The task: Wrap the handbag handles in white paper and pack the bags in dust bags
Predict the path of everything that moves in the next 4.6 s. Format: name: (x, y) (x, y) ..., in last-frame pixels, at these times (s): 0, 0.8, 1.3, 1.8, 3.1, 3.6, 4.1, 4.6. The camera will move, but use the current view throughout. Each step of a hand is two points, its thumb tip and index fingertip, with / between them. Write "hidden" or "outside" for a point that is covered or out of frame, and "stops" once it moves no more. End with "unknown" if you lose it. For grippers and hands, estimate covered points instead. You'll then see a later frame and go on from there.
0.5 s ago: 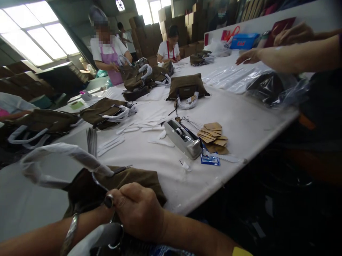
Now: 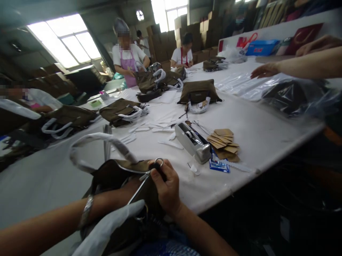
olive handbag with white-wrapped handles: (126, 206) (118, 221) (106, 222) (132, 184) (88, 231) (81, 230) (79, 209) (78, 194)
right hand: (153, 172)/(148, 166) (156, 170)/(155, 166) (160, 162)/(163, 157) (170, 151)/(176, 146) (132, 180)/(130, 169) (129, 180)/(117, 166) (172, 148)/(170, 144) (167, 147)/(169, 145)

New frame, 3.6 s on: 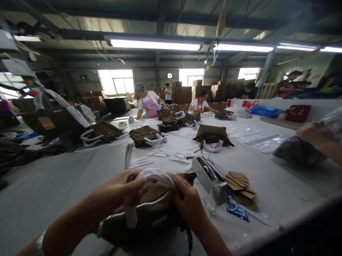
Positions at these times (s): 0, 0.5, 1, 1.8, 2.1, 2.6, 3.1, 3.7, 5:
olive handbag with white-wrapped handles: (147, 212) (142, 198) (139, 187) (123, 192) (126, 201) (123, 202) (124, 200) (124, 199) (144, 196)
white serrated paper strip: hidden (183, 173) (180, 173) (153, 176) (144, 170) (149, 173) (145, 166) (146, 167) (152, 168)
right hand: (170, 189)/(167, 174) (190, 177)/(188, 173) (184, 176)/(185, 174) (158, 184)/(159, 193) (144, 179)/(145, 190) (151, 179)/(154, 174) (143, 168)/(146, 176) (140, 167)/(139, 176) (180, 186)/(177, 182)

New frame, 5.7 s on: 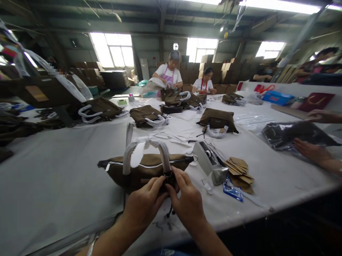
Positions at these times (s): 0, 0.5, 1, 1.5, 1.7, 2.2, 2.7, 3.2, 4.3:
olive handbag with white-wrapped handles: (147, 173) (145, 172) (144, 170) (142, 172) (142, 170) (140, 169) (138, 170) (137, 173) (144, 168)
white serrated paper strip: (138, 153) (138, 153) (145, 146) (130, 160) (133, 151) (125, 152) stops
left hand: (166, 189)/(165, 178) (151, 173)/(156, 171) (166, 166)/(179, 156) (165, 168)/(168, 159) (167, 160)/(166, 158) (156, 183)/(161, 181) (160, 186)/(167, 184) (175, 205)/(183, 201) (157, 181)/(159, 177)
right hand: (172, 183)/(172, 168) (173, 178)/(167, 166) (172, 165)/(173, 155) (177, 178)/(176, 176) (173, 202)/(164, 195) (203, 195)/(200, 189) (202, 196)/(195, 192) (190, 200)/(189, 201) (186, 191)/(180, 189)

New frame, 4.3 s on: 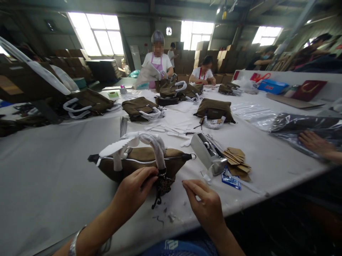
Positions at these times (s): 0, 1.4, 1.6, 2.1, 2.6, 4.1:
left hand: (156, 178)/(158, 173) (153, 176)/(157, 169) (154, 177)/(157, 172) (141, 172)/(147, 170) (156, 175)/(158, 176) (112, 174)/(118, 170)
right hand: (186, 186)/(181, 183) (173, 183)/(169, 182) (174, 183)/(171, 184) (179, 182)/(176, 179) (176, 181)/(175, 178) (176, 185)/(176, 178)

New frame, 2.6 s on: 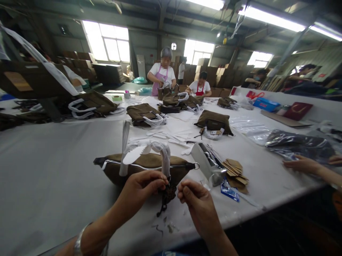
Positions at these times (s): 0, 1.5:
left hand: (165, 180)/(166, 182) (123, 176)/(129, 173)

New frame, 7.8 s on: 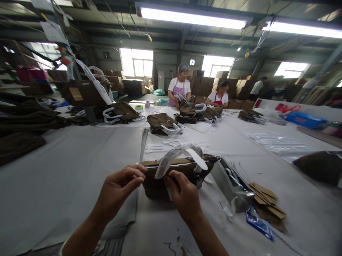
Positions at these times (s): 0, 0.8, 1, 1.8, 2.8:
olive handbag with white-wrapped handles: (174, 176) (168, 171) (167, 174) stops
brown hang tag with barcode: (170, 191) (158, 185) (160, 187) stops
left hand: (144, 176)/(142, 179) (156, 172)/(161, 171) (159, 176)/(163, 175) (157, 180)/(162, 182) (158, 179)/(161, 183)
right hand: (169, 179)/(168, 175) (169, 173)/(165, 171) (171, 172)/(168, 172) (164, 177)/(163, 177) (165, 179)/(162, 180)

